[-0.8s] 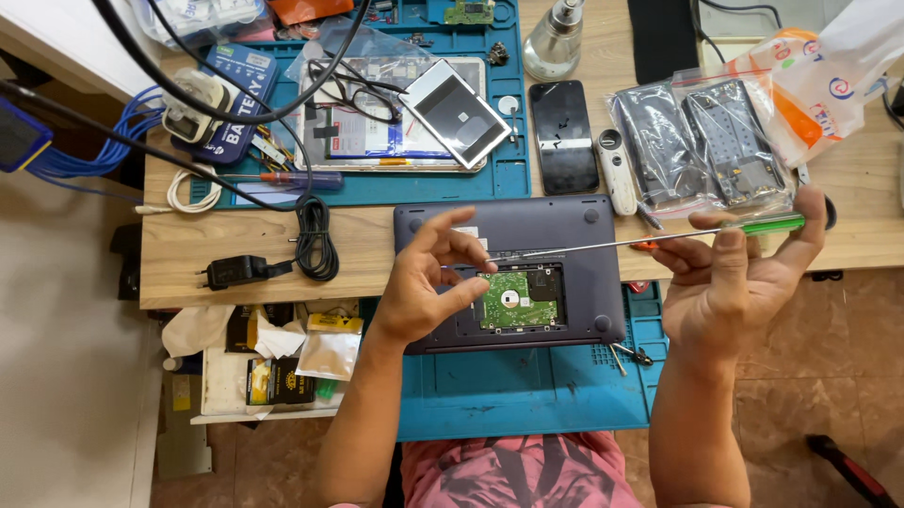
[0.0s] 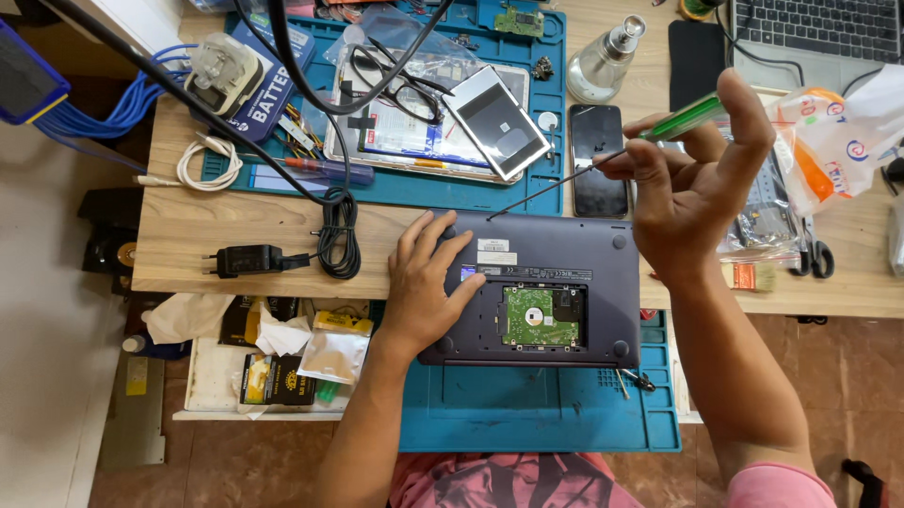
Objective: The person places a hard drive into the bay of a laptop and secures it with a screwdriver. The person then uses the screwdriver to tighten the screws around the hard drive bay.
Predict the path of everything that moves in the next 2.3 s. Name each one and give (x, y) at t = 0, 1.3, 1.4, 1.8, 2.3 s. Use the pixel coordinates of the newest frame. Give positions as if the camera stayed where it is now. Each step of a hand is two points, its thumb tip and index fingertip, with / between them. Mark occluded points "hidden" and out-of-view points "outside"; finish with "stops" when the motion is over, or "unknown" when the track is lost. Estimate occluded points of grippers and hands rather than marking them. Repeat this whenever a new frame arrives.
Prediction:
long green-handled screwdriver: (616, 152) (552, 151) (554, 170) (556, 156) (617, 146)
right hand: (643, 137)/(724, 89) (576, 129)/(592, 81) (540, 149)/(600, 110) (572, 130)/(607, 68) (646, 113)/(735, 43)

